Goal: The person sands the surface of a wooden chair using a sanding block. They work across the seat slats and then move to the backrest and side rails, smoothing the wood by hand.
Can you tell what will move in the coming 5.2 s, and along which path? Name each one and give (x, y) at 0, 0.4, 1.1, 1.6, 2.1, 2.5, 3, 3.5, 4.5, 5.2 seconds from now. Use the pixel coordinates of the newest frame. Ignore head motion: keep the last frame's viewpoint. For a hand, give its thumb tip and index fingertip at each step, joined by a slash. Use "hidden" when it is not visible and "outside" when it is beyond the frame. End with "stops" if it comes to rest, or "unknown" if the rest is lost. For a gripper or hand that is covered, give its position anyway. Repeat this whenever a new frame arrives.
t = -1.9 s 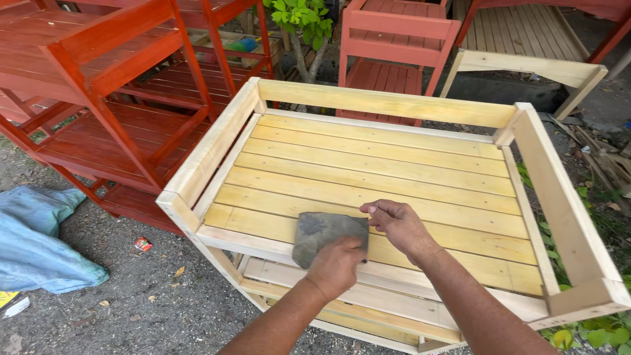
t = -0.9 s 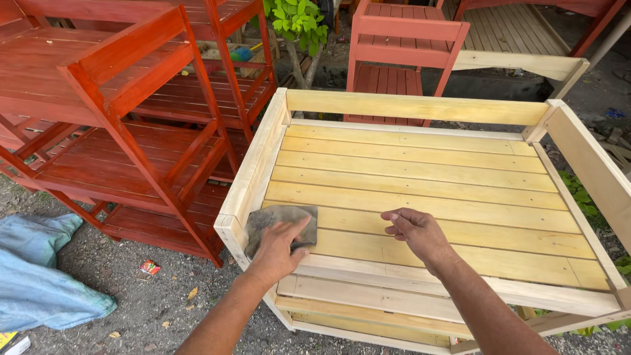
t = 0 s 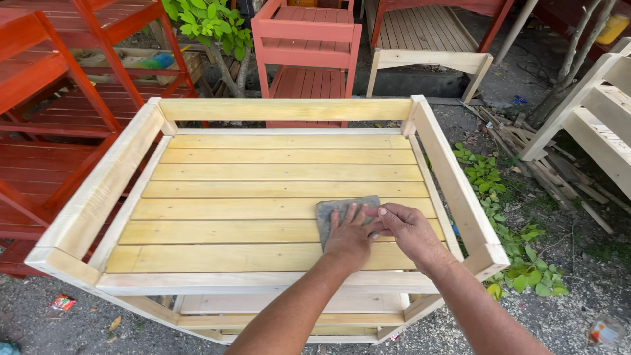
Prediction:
gray sandpaper sheet: (345, 220) (494, 262) (499, 202) (399, 175) (367, 173) (352, 170) (338, 152) (340, 161) (332, 124) (317, 195)
unpainted slatted wooden rack: (276, 207) (276, 207) (276, 207) (276, 207) (276, 207) (276, 207) (276, 207) (276, 207) (276, 142) (265, 156)
left hand: (374, 234)/(375, 217) (533, 280)/(520, 245) (549, 216)/(532, 210) (426, 189)/(419, 183) (385, 178)/(386, 165) (363, 177)/(361, 165) (351, 160)/(341, 142) (343, 162)/(332, 149) (340, 128)/(328, 113) (318, 184)/(314, 186)
right hand: (381, 209)/(368, 213) (523, 197)/(497, 194) (594, 142)/(561, 142) (502, 146)/(482, 151) (405, 167)/(390, 170) (374, 142)/(360, 149) (342, 99)/(333, 110) (324, 87)/(316, 102) (312, 103)/(309, 115) (297, 124)/(303, 138)

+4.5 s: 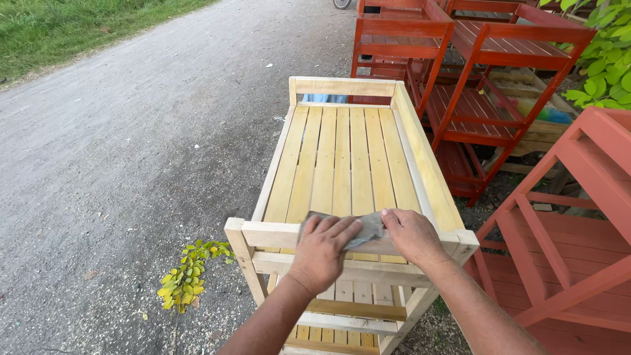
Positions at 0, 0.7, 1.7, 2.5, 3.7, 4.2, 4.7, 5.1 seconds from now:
gray sandpaper sheet: (343, 228) (246, 212) (272, 209) (282, 141) (265, 55) (279, 45) (249, 57) (255, 36)
unpainted slatted wooden rack: (345, 197) (348, 196) (353, 202) (354, 188) (342, 154) (346, 147) stops
left hand: (345, 243)/(358, 220) (260, 214)/(259, 210) (288, 220)/(284, 210) (295, 146)/(291, 140) (288, 53)/(284, 41) (295, 45)/(293, 34) (262, 70)/(263, 48) (270, 46)/(263, 31)
right hand: (384, 209)/(384, 222) (351, 199)/(354, 222) (347, 193)/(358, 214) (346, 121)/(354, 136) (352, 46)/(358, 60) (347, 37)/(353, 51) stops

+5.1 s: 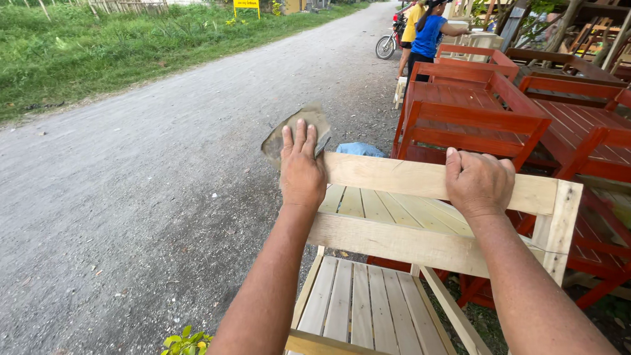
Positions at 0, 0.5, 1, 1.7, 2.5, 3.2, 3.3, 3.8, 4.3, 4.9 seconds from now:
gray sandpaper sheet: (297, 138) (303, 141) (302, 161) (295, 203) (297, 189) (295, 147) (295, 157) (294, 162) (291, 156) (281, 200)
unpainted slatted wooden rack: (399, 251) (392, 249) (382, 245) (381, 248) (379, 247) (373, 247) (373, 247) (369, 246) (365, 247) (362, 248)
left hand: (319, 155)/(311, 131) (322, 157)/(313, 132) (321, 182)/(319, 151) (315, 224)/(310, 188) (314, 198)/(306, 171) (321, 153)/(314, 128) (317, 173)/(311, 143) (321, 178)/(312, 144) (314, 170)/(304, 140) (299, 215)/(292, 185)
right hand: (452, 151)/(456, 172) (356, 152)/(365, 156) (357, 144)/(369, 161) (356, 144)/(368, 163) (354, 146)/(366, 166) (350, 146)/(361, 162) (350, 147)/(362, 165) (346, 147)/(358, 161) (342, 145)/(354, 160) (335, 150)/(346, 154)

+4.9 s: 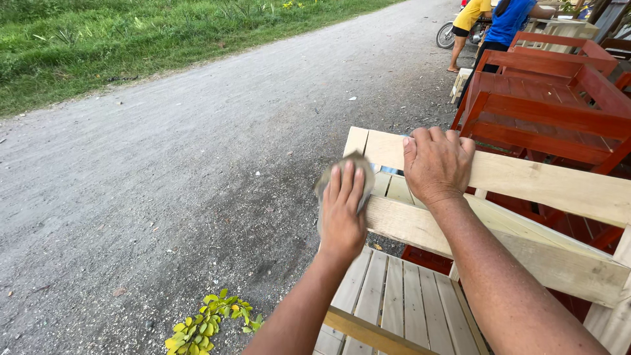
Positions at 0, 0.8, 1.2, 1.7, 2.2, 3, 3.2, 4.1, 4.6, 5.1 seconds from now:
gray sandpaper sheet: (345, 184) (336, 199) (390, 162) (396, 167) (394, 165) (381, 136) (485, 166) (438, 133) (347, 139) (359, 144)
unpainted slatted wooden rack: (424, 245) (425, 246) (438, 254) (443, 249) (438, 246) (439, 240) (438, 239) (436, 232) (432, 228) (432, 227)
left hand: (361, 202)/(359, 169) (354, 216)/(349, 181) (402, 184)/(422, 146) (409, 192)/(432, 153) (412, 179)/(427, 143) (409, 144)/(411, 107) (487, 192)/(529, 165) (444, 156)/(463, 131) (361, 170)/(378, 129) (366, 173)/(392, 148)
right hand: (407, 137)/(417, 143) (407, 140)/(414, 141) (452, 147)/(446, 133) (555, 163)/(546, 148) (575, 169)/(559, 158) (598, 167)/(580, 153) (600, 165)/(581, 151) (582, 155)/(579, 141) (578, 152)/(576, 144) (572, 154)/(578, 143)

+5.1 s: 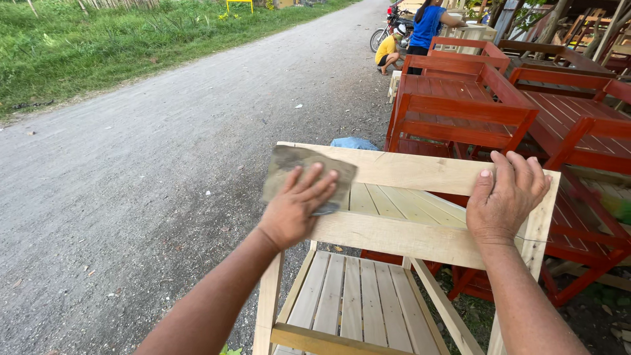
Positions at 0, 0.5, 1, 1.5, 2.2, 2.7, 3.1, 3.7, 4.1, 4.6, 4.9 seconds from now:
gray sandpaper sheet: (308, 179) (372, 181) (336, 160) (322, 149) (375, 168) (418, 175) (466, 188) (423, 186) (432, 189) (349, 170) (372, 164)
unpainted slatted wooden rack: (385, 247) (388, 248) (382, 247) (379, 248) (369, 242) (367, 247) stops
left hand: (318, 206)/(339, 181) (373, 206)/(402, 190) (348, 175)/(361, 146) (333, 161)/(338, 132) (388, 186)/(403, 150) (426, 197)/(461, 178) (471, 213)/(508, 200) (429, 212)/(468, 201) (440, 216)/(474, 203) (359, 196)/(384, 164) (393, 188)/(416, 154)
right hand: (487, 171)/(491, 161) (484, 172)/(487, 157) (481, 169)/(480, 155) (480, 168)/(484, 152) (506, 185)/(522, 163) (544, 199)/(547, 174) (568, 203)/(550, 175) (533, 198)/(529, 176) (497, 209)/(507, 200) (495, 206)/(498, 209) (471, 222)/(468, 229)

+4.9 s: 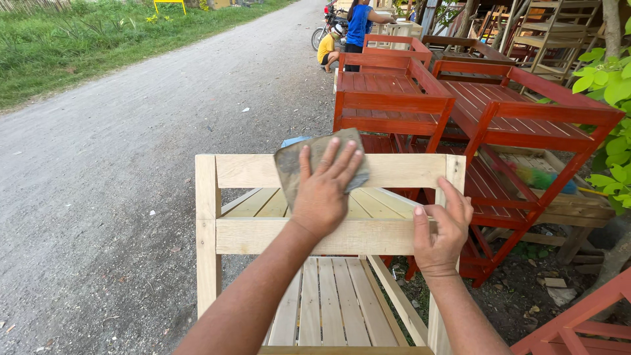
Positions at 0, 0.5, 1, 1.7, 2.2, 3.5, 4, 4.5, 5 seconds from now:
gray sandpaper sheet: (321, 166) (329, 172) (418, 166) (425, 159) (424, 158) (360, 178) (395, 214) (400, 215) (405, 213)
left hand: (345, 187)/(361, 152) (343, 193)/(370, 163) (452, 185)/(460, 151) (456, 173)/(447, 147) (461, 166)/(452, 165) (368, 203)/(398, 170) (410, 240)/(427, 208) (427, 234)/(435, 206) (432, 228)/(437, 200)
right hand: (417, 209)/(416, 216) (469, 190)/(464, 172) (469, 196)/(457, 171) (479, 201)/(479, 180) (473, 199)/(473, 177) (476, 202)/(471, 179) (485, 199)/(477, 179) (478, 197)/(465, 178) (490, 198)/(465, 179)

